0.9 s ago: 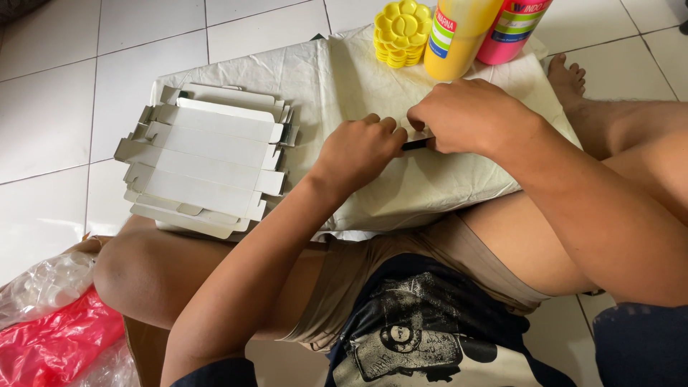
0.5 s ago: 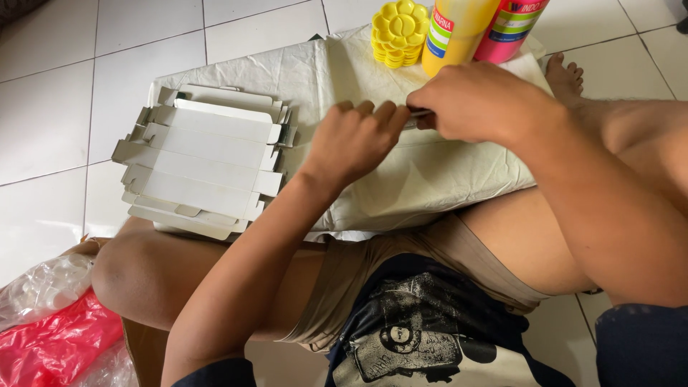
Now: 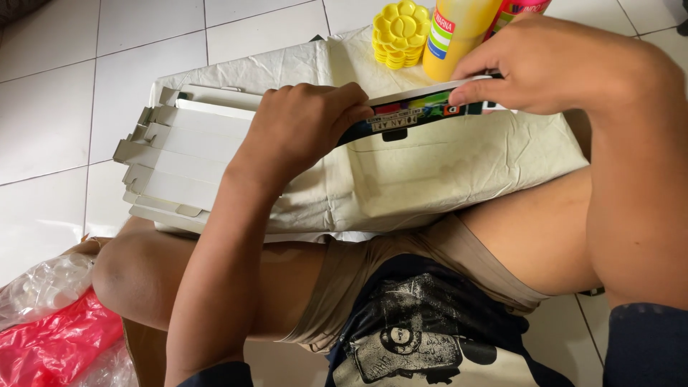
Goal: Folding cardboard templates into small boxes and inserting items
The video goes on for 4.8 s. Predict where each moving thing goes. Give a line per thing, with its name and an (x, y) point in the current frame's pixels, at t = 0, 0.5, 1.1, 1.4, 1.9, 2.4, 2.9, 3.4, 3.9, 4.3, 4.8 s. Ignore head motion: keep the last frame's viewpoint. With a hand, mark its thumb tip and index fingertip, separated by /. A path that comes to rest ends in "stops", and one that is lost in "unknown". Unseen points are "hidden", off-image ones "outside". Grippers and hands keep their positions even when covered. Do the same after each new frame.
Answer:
printed cardboard box template: (406, 111) (405, 127) (388, 90) (398, 65) (390, 85) (389, 120) (398, 123) (403, 129) (406, 150) (438, 177) (437, 183)
left hand: (365, 108)/(351, 105) (391, 140)/(366, 145) (373, 83)/(381, 61) (375, 81)/(397, 79) (369, 79)/(370, 110) (368, 78)/(371, 67) (348, 62)/(346, 95) (330, 74)/(341, 64) (370, 90)/(364, 103) (404, 127)/(394, 127) (378, 144)/(378, 148)
right hand: (453, 101)/(470, 106) (438, 119)/(435, 114) (413, 73)/(407, 26) (396, 77)/(411, 39) (403, 71)/(410, 29) (403, 90)/(403, 19) (416, 43)/(433, 21) (422, 40)/(426, 26) (445, 99)/(430, 80) (446, 117)/(425, 92) (432, 115)/(404, 110)

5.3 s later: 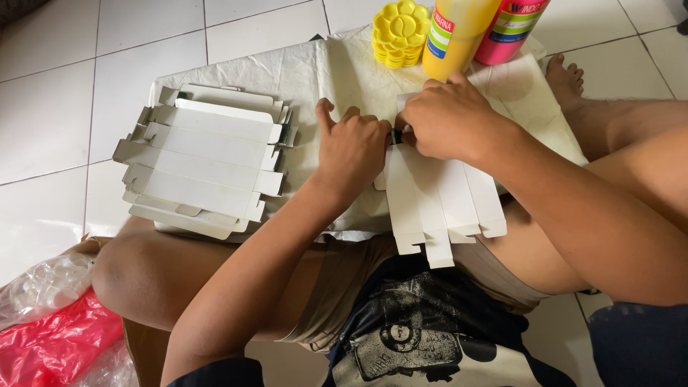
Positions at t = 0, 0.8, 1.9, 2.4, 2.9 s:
left hand: (379, 135)/(375, 142) (381, 136)/(382, 140) (382, 168)/(374, 156) (384, 170)/(374, 158) (373, 159)/(373, 145)
right hand: (424, 131)/(424, 132) (429, 133)/(422, 134) (393, 120)/(390, 116) (385, 110)/(382, 103) (413, 164)/(412, 148)

